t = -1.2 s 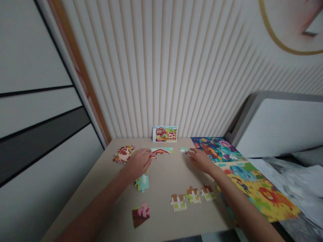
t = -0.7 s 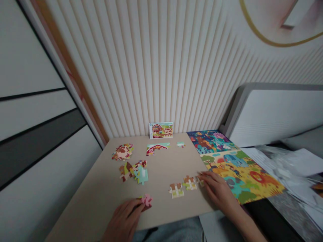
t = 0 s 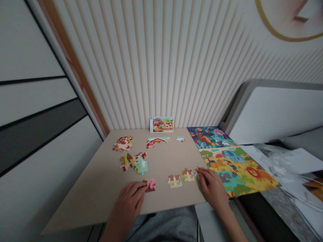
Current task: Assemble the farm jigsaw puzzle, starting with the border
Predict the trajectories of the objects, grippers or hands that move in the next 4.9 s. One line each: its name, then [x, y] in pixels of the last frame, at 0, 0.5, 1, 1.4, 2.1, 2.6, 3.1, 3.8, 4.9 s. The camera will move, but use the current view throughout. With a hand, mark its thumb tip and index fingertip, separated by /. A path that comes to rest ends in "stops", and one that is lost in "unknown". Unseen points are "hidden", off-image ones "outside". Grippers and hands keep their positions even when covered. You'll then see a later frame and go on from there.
fence puzzle piece with green patch: [188, 175] [188, 175] [188, 175] [188, 175] [188, 175] [188, 175] [185, 175] [187, 168] [187, 168]
fence corner puzzle piece: [200, 172] [198, 173] [199, 174] [199, 173] [199, 176] [196, 175] [193, 178] [185, 181] hidden
right hand: [202, 177]/[197, 171] [202, 177]/[198, 171] [203, 177]/[198, 171] [203, 176]/[200, 169] [197, 180]/[195, 172] [194, 180]/[192, 174] [193, 184]/[191, 173] [186, 187]/[181, 178] [186, 189]/[179, 185]

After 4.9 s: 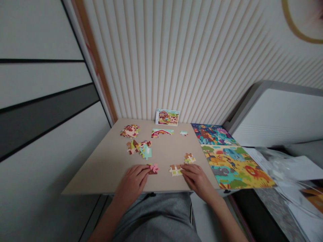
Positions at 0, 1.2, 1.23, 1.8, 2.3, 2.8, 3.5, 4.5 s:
fence puzzle piece with two white pickets: [176, 170] [186, 172] [186, 172] [184, 173] [185, 168] [183, 169] [183, 170] [187, 170]
fence puzzle piece with green patch: [189, 159] [189, 157] [188, 157] [172, 160] [174, 164] [175, 167] [175, 168] [178, 167]
left hand: [147, 176]/[153, 171] [147, 176]/[152, 170] [147, 176]/[152, 170] [149, 176]/[157, 170] [174, 175]/[178, 170] [176, 181]/[182, 173] stops
right hand: [186, 176]/[179, 172] [193, 169]/[189, 163] [191, 168]/[187, 163] [190, 179]/[184, 169] [190, 173]/[185, 166] [190, 175]/[184, 168] [189, 175]/[184, 169] [199, 174]/[194, 167]

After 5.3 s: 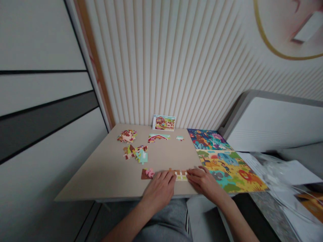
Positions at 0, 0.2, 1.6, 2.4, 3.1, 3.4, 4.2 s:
light blue sky puzzle piece with cloud: [143, 157] [143, 157] [143, 157] [143, 157] [144, 157] [144, 156] [175, 133]
left hand: [173, 187]/[178, 177] [173, 186]/[178, 177] [146, 183]/[152, 176] [146, 183]/[153, 176] [144, 162]/[143, 155] [143, 159]/[144, 154] [166, 140]/[167, 136]
right hand: [191, 180]/[186, 177] [190, 180]/[186, 176] [193, 168]/[189, 162] [180, 143]/[179, 139] [180, 143]/[180, 140] [180, 143]/[180, 140] [178, 131]/[177, 132]

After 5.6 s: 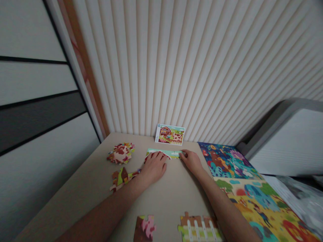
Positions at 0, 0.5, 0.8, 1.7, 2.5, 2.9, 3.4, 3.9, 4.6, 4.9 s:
plain light blue sky puzzle piece: hidden hidden hidden hidden [138, 188] [131, 195] [129, 193] [138, 164] [163, 170] [165, 172]
left hand: [166, 164]/[168, 159] [166, 164]/[168, 159] [166, 164]/[167, 159] [164, 180]/[166, 181] [124, 208]/[136, 195] [124, 204]/[129, 193] [123, 201]/[121, 193] [139, 171]/[137, 169] [161, 174]/[159, 176] [163, 177]/[161, 180]
right hand: [181, 154]/[181, 153] [180, 154]/[179, 155] [192, 156]/[190, 157] [194, 160]/[191, 157] [194, 160]/[191, 157] [194, 160]/[191, 157] [194, 160]/[191, 157] [194, 160]/[191, 157] [197, 159]/[195, 159] [178, 162]/[173, 162]

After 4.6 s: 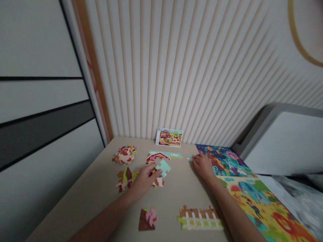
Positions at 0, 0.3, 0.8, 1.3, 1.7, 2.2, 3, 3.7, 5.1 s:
plain light blue sky puzzle piece: [163, 168] [166, 170] [184, 157] [181, 170] [181, 170] [181, 170] [177, 160] stops
cow-patterned puzzle piece: [158, 182] [158, 182] [150, 190] [145, 181] [141, 182] [137, 183] stops
left hand: [161, 170]/[160, 173] [163, 174]/[162, 177] [155, 183]/[157, 179] [144, 181]/[148, 179] [144, 181]/[152, 177] [186, 177]/[182, 168] [178, 167]/[178, 158] [178, 164]/[175, 155] [181, 163]/[179, 158]
right hand: [194, 158]/[193, 159] [176, 160]/[172, 160] [184, 158]/[184, 153] [187, 164]/[184, 159] [195, 161]/[192, 157] [192, 163]/[192, 155] [196, 169]/[191, 158] [189, 160]/[190, 157] [185, 163]/[184, 159]

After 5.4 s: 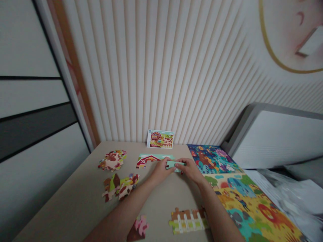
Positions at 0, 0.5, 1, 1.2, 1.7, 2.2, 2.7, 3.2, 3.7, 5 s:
plain light blue sky puzzle piece: [171, 165] [179, 158] stops
light blue sky corner puzzle piece: [180, 167] [186, 158] [183, 158] [182, 158] [182, 159] stops
right hand: [177, 164]/[176, 165] [181, 156]/[183, 158] [180, 157]/[182, 158] [180, 157]/[181, 157] [180, 158]/[180, 157] [180, 157]/[180, 156] [185, 158]/[183, 154] stops

